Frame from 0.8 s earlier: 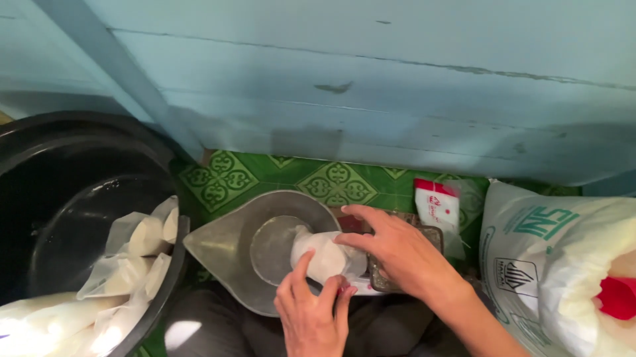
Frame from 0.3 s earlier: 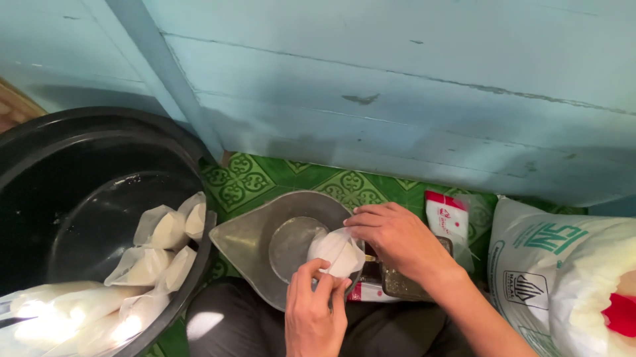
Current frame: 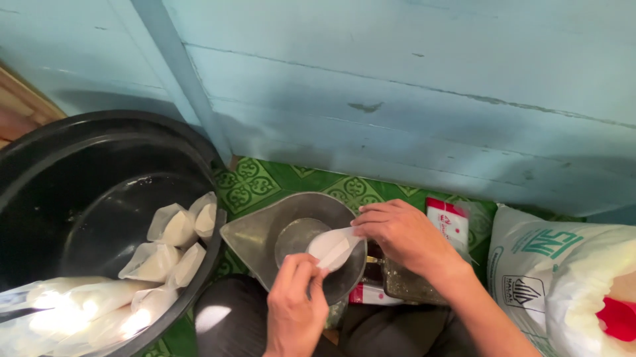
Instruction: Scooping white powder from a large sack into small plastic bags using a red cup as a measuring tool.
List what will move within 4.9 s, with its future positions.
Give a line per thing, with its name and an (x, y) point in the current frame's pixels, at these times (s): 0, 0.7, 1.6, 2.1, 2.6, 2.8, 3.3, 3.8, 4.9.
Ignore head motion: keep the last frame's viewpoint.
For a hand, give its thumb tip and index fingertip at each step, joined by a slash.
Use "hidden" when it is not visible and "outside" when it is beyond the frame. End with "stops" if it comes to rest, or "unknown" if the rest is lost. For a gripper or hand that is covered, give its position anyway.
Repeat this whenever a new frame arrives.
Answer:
small plastic bag of white powder: (333, 250) (364, 306) (389, 317) outside (391, 356) (370, 331) (367, 327) (367, 333) (415, 347)
left hand: (321, 276)/(319, 275) (348, 287)/(353, 278) (341, 335)/(338, 333) outside/(398, 314) outside/(404, 354) outside/(392, 334) outside/(390, 347) outside/(375, 337) outside/(361, 348)
right hand: (369, 238)/(356, 230) (428, 308)/(411, 286) (450, 319)/(428, 305) (470, 350)/(454, 340) outside/(400, 315) outside/(398, 319) outside/(384, 324) outside/(379, 322) outside/(387, 318)

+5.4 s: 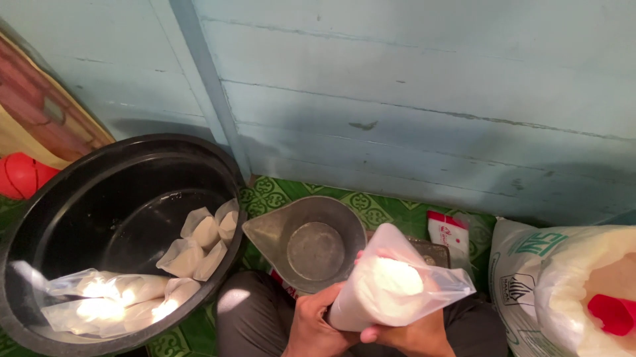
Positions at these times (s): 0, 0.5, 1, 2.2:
small plastic bag of white powder: (388, 286) (375, 292) (369, 283) (344, 278)
left hand: (368, 332)/(364, 288) (375, 335)/(371, 286) (379, 333)/(363, 274) (371, 325)/(358, 281)
right hand: (362, 341)/(378, 255) outside/(370, 249) (416, 312)/(379, 239) (365, 319)/(369, 293)

